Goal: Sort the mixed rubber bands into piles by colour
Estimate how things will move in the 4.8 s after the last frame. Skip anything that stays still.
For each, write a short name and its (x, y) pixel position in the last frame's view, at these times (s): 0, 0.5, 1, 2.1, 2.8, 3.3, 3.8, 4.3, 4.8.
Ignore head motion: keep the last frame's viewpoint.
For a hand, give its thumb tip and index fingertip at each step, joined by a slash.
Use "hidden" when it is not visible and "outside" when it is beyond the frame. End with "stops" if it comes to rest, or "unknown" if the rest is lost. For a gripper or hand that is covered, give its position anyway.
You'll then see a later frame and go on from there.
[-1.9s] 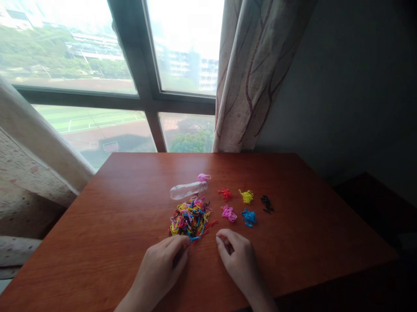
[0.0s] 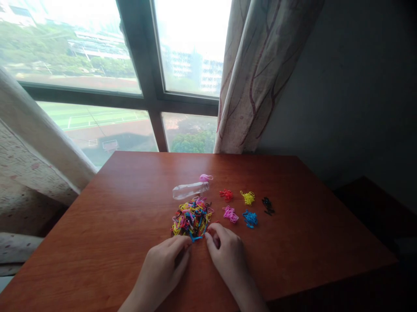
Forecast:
blue rubber band: (200, 237) (200, 237) (200, 237) (202, 232) (252, 224) hidden hidden hidden hidden
red rubber band: hidden hidden hidden hidden (209, 236) (209, 236) (209, 236) (209, 236) (210, 227)
left hand: (186, 247)/(192, 249) (186, 247)/(192, 248) (187, 247)/(192, 248) (187, 247)/(192, 248) (186, 247)/(192, 247) (185, 245)/(190, 244) (189, 247)/(193, 249) (200, 240)/(206, 241) (204, 232)/(207, 237)
right hand: (210, 234)/(208, 235) (208, 232)/(208, 238) (208, 233)/(206, 237) (207, 234)/(205, 238) (255, 225)/(254, 228) (234, 232)/(231, 238) (218, 235)/(215, 241) stops

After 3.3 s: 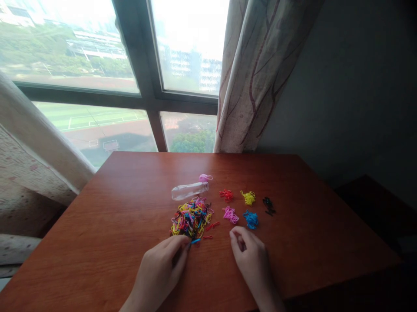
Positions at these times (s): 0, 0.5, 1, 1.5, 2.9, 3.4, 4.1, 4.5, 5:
red rubber band: (208, 237) (208, 237) (208, 237) (210, 228) hidden hidden hidden hidden hidden
blue rubber band: (195, 241) (195, 241) (195, 241) (195, 241) (195, 241) (195, 241) (195, 242) (202, 237) (255, 225)
left hand: (184, 247)/(190, 246) (188, 249)/(192, 251) (199, 242)/(205, 243) (203, 234)/(206, 238) (201, 220)/(202, 223) (187, 251)/(192, 248) (186, 247)/(191, 245) stops
right hand: (233, 233)/(231, 239) (218, 237)/(215, 242) (219, 235)/(216, 241) (220, 237)/(216, 241) (219, 237)/(216, 242) (215, 241)/(210, 243) (203, 243)/(199, 244) (209, 240)/(204, 242) (258, 229)/(257, 228)

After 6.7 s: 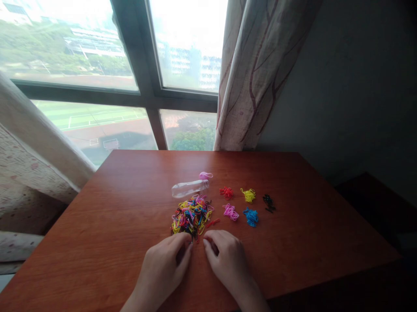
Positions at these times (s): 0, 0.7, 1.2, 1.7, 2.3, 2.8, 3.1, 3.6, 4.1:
red rubber band: (197, 240) (198, 239) (200, 226) (225, 188) hidden hidden hidden hidden hidden
black rubber band: hidden hidden hidden hidden hidden (196, 236) (197, 237) (216, 229) (272, 210)
left hand: (188, 245)/(190, 244) (194, 243)/(195, 246) (197, 229)/(198, 230) (224, 190)/(219, 188) (190, 220)/(192, 221) (186, 240)/(190, 239) stops
right hand: (210, 241)/(205, 245) (210, 240)/(205, 244) (210, 241)/(205, 244) (210, 240)/(204, 242) (209, 240)/(202, 241) (204, 239)/(201, 242) (204, 240)/(199, 241) (221, 236)/(217, 236) (278, 212)/(278, 212)

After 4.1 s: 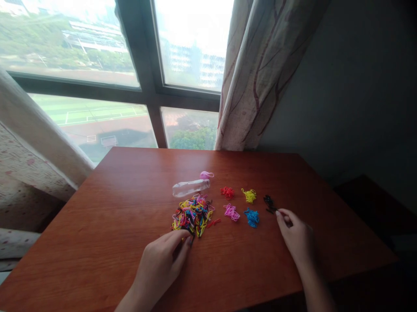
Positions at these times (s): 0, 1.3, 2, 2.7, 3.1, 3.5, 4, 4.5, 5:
red rubber band: (216, 221) (216, 221) (216, 221) (216, 221) (216, 221) (218, 220) (220, 207) (226, 188) hidden
left hand: (187, 241)/(190, 240) (189, 242)/(192, 241) (190, 242)/(191, 240) (203, 229)/(206, 231) (206, 227)/(206, 229) (212, 223)/(211, 225) (217, 209)/(216, 212) (223, 190)/(223, 190) (196, 225)/(199, 226)
right hand: (279, 213)/(278, 213) (222, 236)/(216, 240) (220, 238)/(215, 241) (213, 247)/(207, 252) (214, 247)/(207, 251) (217, 246)/(210, 249) (215, 245)/(209, 250) (213, 245)/(207, 248) (211, 247)/(206, 252)

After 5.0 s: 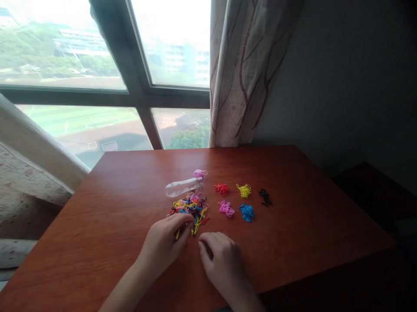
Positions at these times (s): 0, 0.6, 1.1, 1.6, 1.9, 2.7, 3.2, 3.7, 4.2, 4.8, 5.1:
black rubber band: hidden (185, 242) (195, 239) (268, 205) (267, 203) hidden hidden hidden hidden hidden hidden
red rubber band: (206, 220) (206, 220) (206, 220) (206, 220) (206, 220) (206, 220) (206, 218) (211, 206) (220, 188) hidden hidden
left hand: (189, 224)/(193, 225) (178, 240)/(183, 237) (180, 241)/(186, 239) (182, 242)/(187, 240) (181, 242)/(186, 241) (193, 231)/(198, 232) (199, 222)/(201, 225) (207, 209)/(207, 213) (216, 190)/(216, 192) (186, 234)/(190, 237) (181, 242)/(187, 239)
right hand: (205, 244)/(200, 250) (190, 248)/(190, 251) (200, 244)/(197, 248) (271, 206)/(272, 208) (271, 205)/(271, 206) (218, 237)/(214, 242) (219, 237)/(215, 242) (219, 237)/(214, 241) (220, 237)/(214, 240) (219, 237)/(214, 240) (216, 236)/(212, 241)

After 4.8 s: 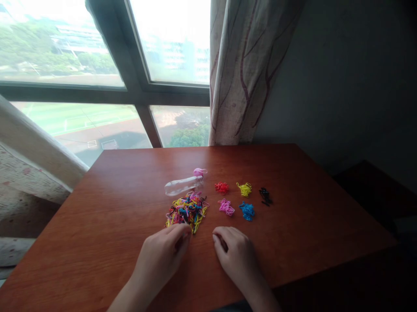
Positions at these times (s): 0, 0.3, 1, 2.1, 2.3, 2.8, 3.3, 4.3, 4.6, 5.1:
black rubber band: hidden hidden hidden (193, 233) (193, 233) (194, 231) (195, 230) (264, 201) hidden hidden
left hand: (186, 234)/(189, 236) (181, 241)/(186, 238) (182, 242)/(187, 240) (179, 239)/(183, 237) (179, 239)/(184, 236) (179, 239)/(184, 237) (179, 239)/(184, 237) (179, 240)/(184, 237) (182, 240)/(186, 238) (198, 232)/(196, 236)
right hand: (219, 236)/(214, 239) (216, 235)/(212, 240) (204, 231)/(199, 231) (200, 238)/(196, 241) (200, 237)/(194, 237) (200, 235)/(196, 236) (202, 233)/(198, 235) (267, 205)/(267, 204) (233, 224)/(228, 226) (224, 229)/(219, 232)

